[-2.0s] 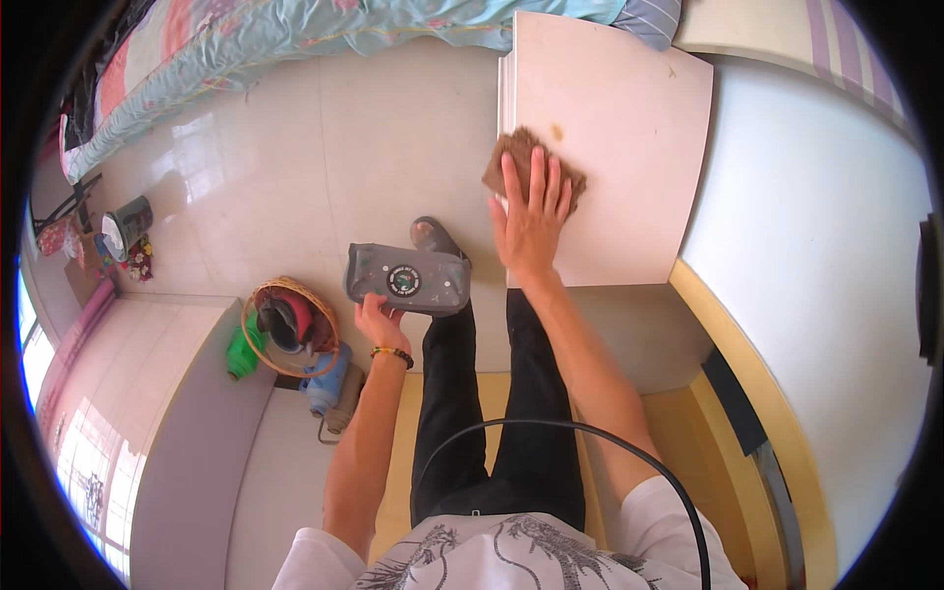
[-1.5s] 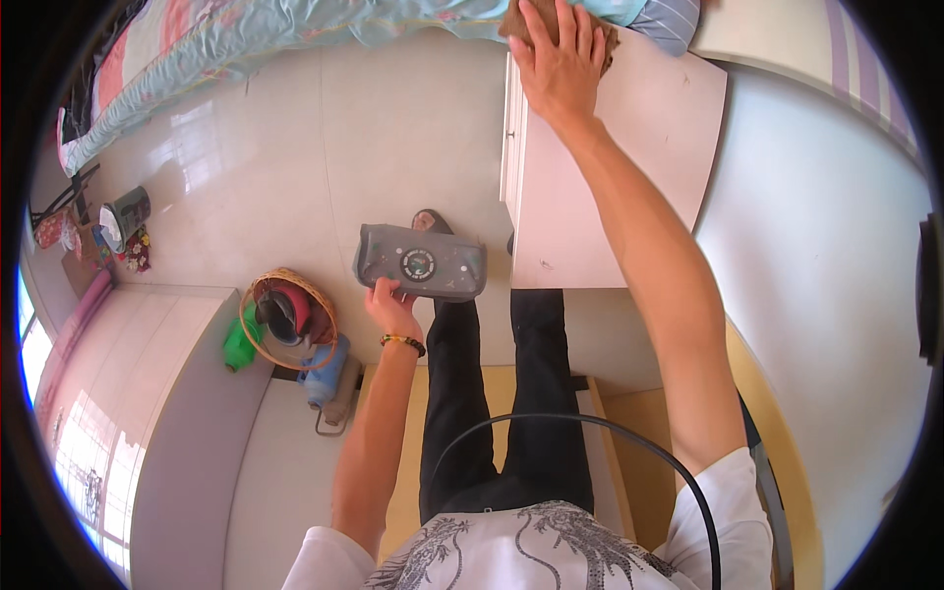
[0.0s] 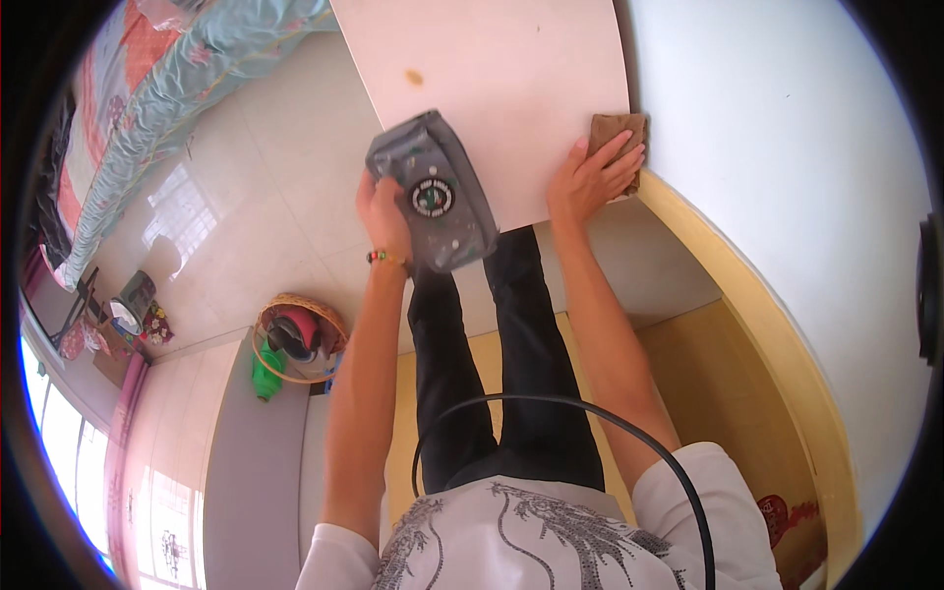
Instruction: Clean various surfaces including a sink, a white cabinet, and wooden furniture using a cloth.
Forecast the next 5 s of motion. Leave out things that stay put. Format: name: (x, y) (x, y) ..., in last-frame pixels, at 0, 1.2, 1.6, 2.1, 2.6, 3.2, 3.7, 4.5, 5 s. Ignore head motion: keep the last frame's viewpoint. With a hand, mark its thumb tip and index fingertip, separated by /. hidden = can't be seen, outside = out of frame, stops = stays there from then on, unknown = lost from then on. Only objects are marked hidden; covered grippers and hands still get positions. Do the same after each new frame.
brown cleaning cloth: (617, 150) outside outside outside (496, 5) (517, 39) (566, 108) (342, 119) (227, 116)
gray pencil case with round logo: (432, 195) (409, 136) (409, 136) (409, 136) (390, 151) (403, 185) (438, 162) (429, 192) (429, 192)
left hand: (389, 179)/(394, 174) (396, 173)/(370, 147) (397, 176)/(369, 152) (381, 182)/(357, 159) (352, 196)/(334, 184) (360, 228)/(350, 204) (384, 216)/(378, 194) (322, 291)/(325, 284) (306, 302)/(308, 295)
right hand: (582, 140)/(631, 133) outside (331, 17)/outside outside (472, 41)/outside (493, 64)/(524, 21) (535, 123)/(572, 94) (350, 143)/(340, 111) (232, 130)/(228, 108)

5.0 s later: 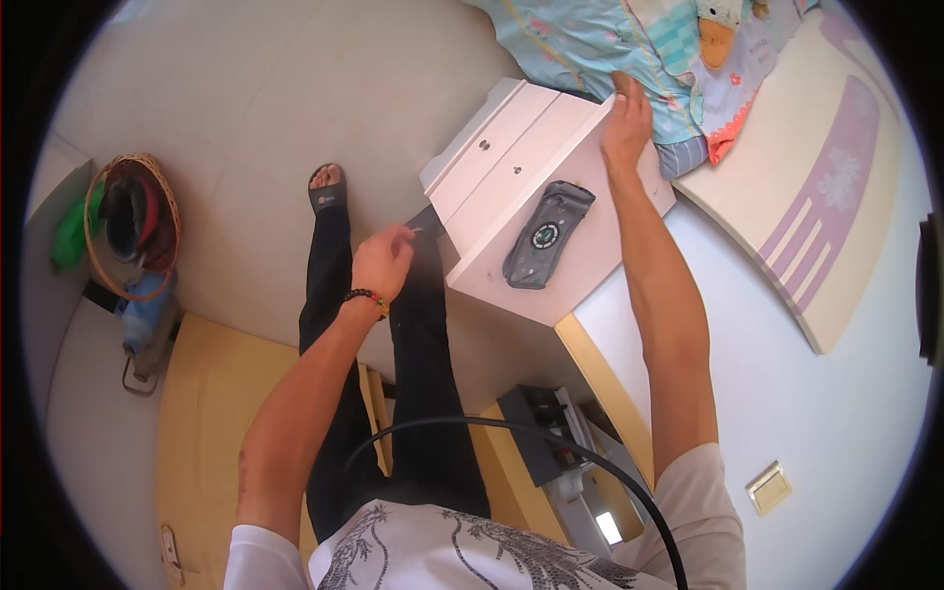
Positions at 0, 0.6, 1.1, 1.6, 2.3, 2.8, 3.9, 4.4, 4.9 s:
brown cleaning cloth: (624, 86) (572, 116) (625, 108) (545, 119) (465, 275) (489, 259) (625, 314) (575, 322) (606, 317)
gray pencil case with round logo: (546, 235) (546, 235) (546, 235) (546, 235) (546, 235) (525, 284) (562, 230) (573, 199) (567, 201)
left hand: (403, 242)/(406, 236) (378, 244)/(382, 238) (380, 249)/(382, 243) (354, 265)/(357, 258) (377, 300)/(378, 294) (520, 335)/(514, 326) (613, 259)/(608, 255) (623, 247)/(620, 241) (592, 258)/(596, 252)
right hand: (616, 96)/(622, 79) (559, 136)/(559, 121) (626, 84)/(625, 97) (536, 129)/(539, 121) (428, 299)/(431, 288) (452, 283)/(457, 275) (619, 316)/(626, 312) (584, 326)/(582, 318) (610, 315)/(612, 317)

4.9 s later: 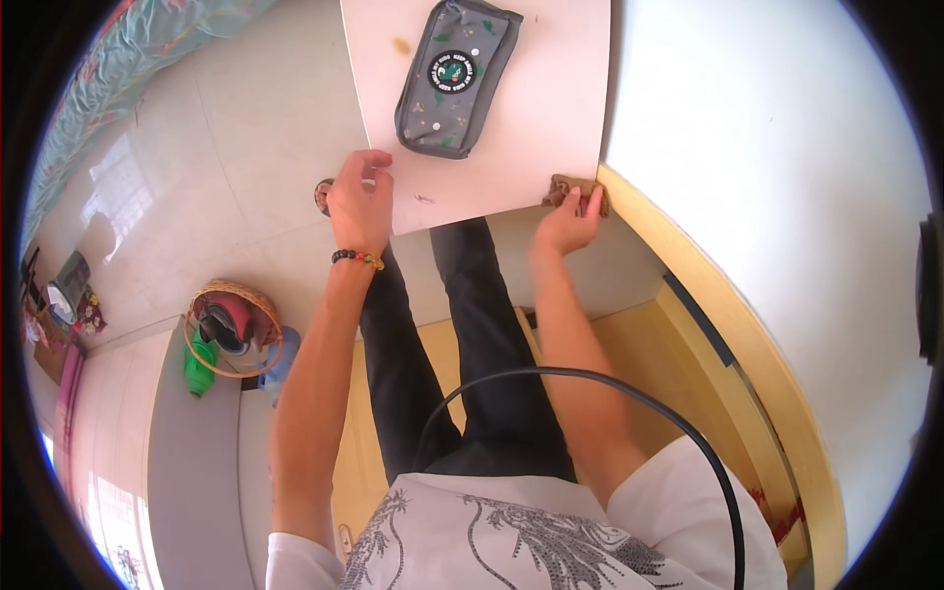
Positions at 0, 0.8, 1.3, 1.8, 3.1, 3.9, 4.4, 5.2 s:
brown cleaning cloth: (575, 193) (574, 192) (553, 206) (401, 246) (340, 267) (361, 238) (486, 221) (239, 234)
left hand: (378, 173)/(381, 159) (344, 186)/(350, 174) (324, 214)/(331, 205) (275, 251)/(280, 243) (221, 311)/(225, 300) (276, 272)/(279, 266) (312, 258)/(318, 249) (264, 309)/(267, 304)
right hand: (574, 189)/(593, 185) (567, 180)/(589, 178) (567, 190)/(559, 196) (420, 232)/(413, 240) (376, 269)/(356, 277) (364, 264)/(346, 238) (469, 228)/(493, 217) (256, 241)/(231, 237)

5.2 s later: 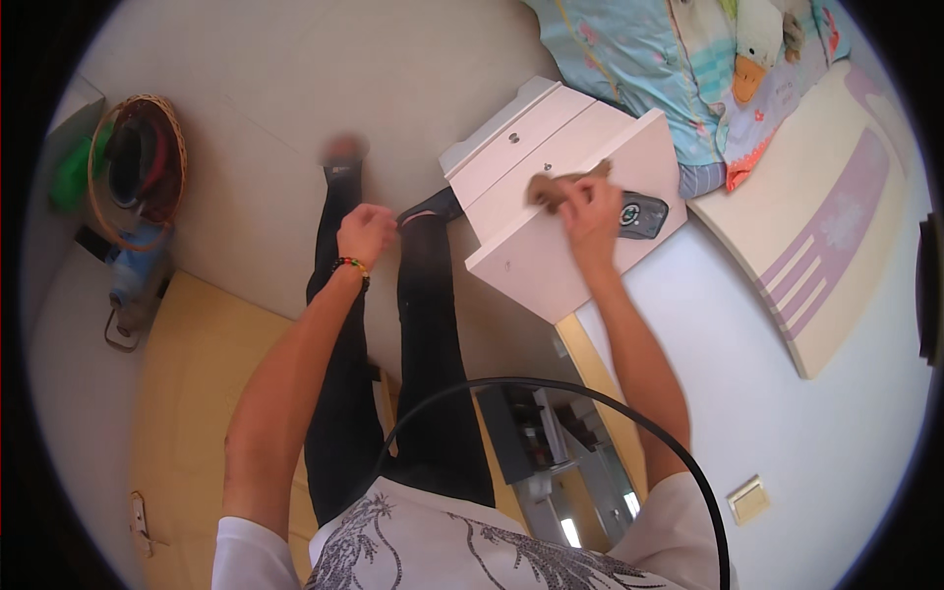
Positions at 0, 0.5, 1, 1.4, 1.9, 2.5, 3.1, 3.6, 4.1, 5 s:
brown cleaning cloth: (565, 187) (584, 126) (469, 238) (492, 296) (568, 390) hidden hidden hidden hidden hidden
left hand: (381, 213)/(388, 213) (358, 188)/(365, 189) (344, 191)/(353, 191) (357, 205)/(362, 208) (447, 314)/(451, 309) unknown
right hand: (564, 207)/(565, 183) (598, 124)/(610, 124) (459, 252)/(466, 244) (505, 298)/(492, 295) (580, 391)/(576, 374) unknown

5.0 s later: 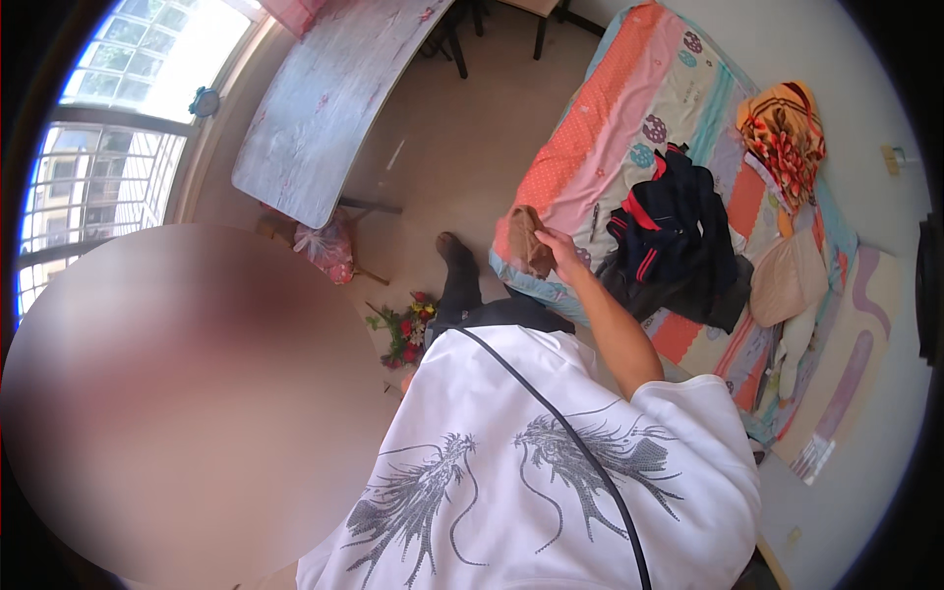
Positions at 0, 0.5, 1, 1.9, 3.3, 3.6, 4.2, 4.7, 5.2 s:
brown cleaning cloth: (529, 242) (469, 199) outside outside outside outside outside outside outside
left hand: (420, 367)/(423, 363) (317, 130)/(323, 131) outside outside outside outside outside outside outside
right hand: (537, 232)/(529, 232) (461, 183)/(475, 188) outside outside outside outside outside outside outside

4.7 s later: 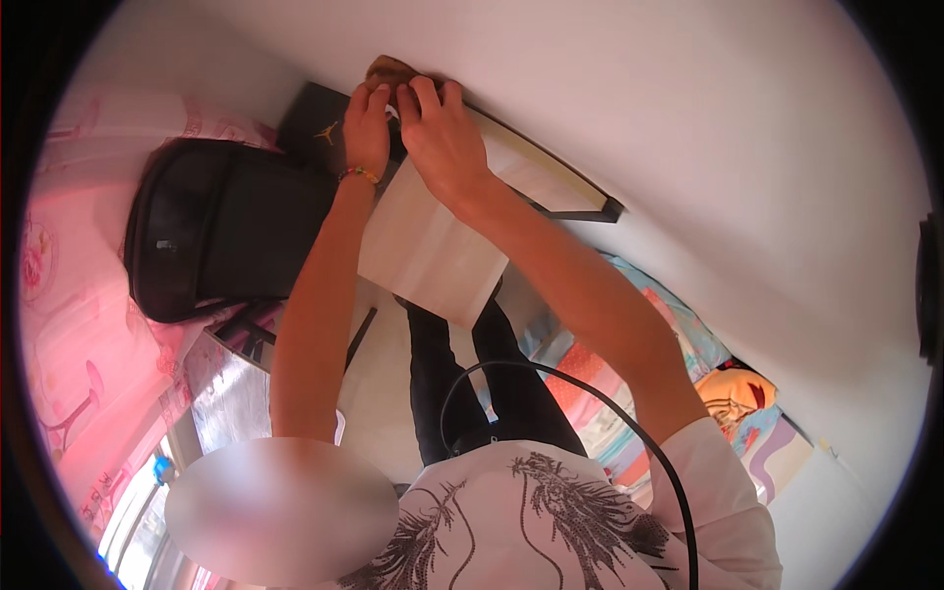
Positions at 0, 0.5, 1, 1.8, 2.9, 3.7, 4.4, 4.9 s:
brown cleaning cloth: (398, 75) (589, 194) (590, 252) (433, 278) (365, 149) (381, 166) (534, 235) (538, 237)
left hand: (379, 81)/(388, 78) (393, 91)/(383, 81) (387, 124)/(371, 104) (418, 271)/(424, 260) (379, 157)/(374, 146) (384, 164)/(381, 159) (536, 232)/(535, 234) (531, 233)/(532, 237)
right hand: (416, 125)/(412, 94) (605, 239)/(596, 203) (585, 268)/(601, 244) (437, 260)/(439, 249) (437, 196)/(411, 180) (430, 197)/(414, 172) (446, 201)/(429, 179) (440, 201)/(423, 180)

